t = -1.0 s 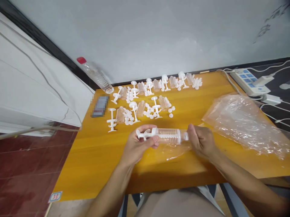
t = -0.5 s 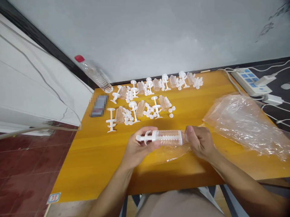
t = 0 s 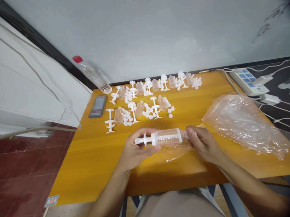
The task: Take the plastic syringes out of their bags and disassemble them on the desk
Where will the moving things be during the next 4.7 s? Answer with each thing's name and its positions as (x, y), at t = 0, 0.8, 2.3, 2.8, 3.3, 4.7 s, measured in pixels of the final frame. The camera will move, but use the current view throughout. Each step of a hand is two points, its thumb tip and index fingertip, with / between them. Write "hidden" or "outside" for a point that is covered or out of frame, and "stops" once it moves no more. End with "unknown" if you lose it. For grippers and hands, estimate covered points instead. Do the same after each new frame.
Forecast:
clear syringe barrel: (169, 137) (148, 132) (182, 98) (182, 97) (182, 99) (180, 100)
white syringe plunger: (148, 140) (130, 134) (172, 95) (178, 105) (175, 106) (174, 105)
small white syringe tip cap: (186, 134) (191, 95) hidden hidden hidden (185, 98)
clear plastic bag with white nozzles: (177, 151) (177, 151) (177, 151) (177, 151) (177, 151) (181, 144)
left hand: (159, 146)/(154, 133) (136, 132)/(137, 127) (178, 96)/(173, 95) (181, 99)/(176, 100) (180, 100)/(178, 99) (168, 150)/(169, 141)
right hand: (186, 132)/(193, 144) (191, 100)/(193, 103) (180, 101)/(187, 106) (182, 94)/(185, 93) (181, 95)/(185, 100) (202, 136)/(203, 130)

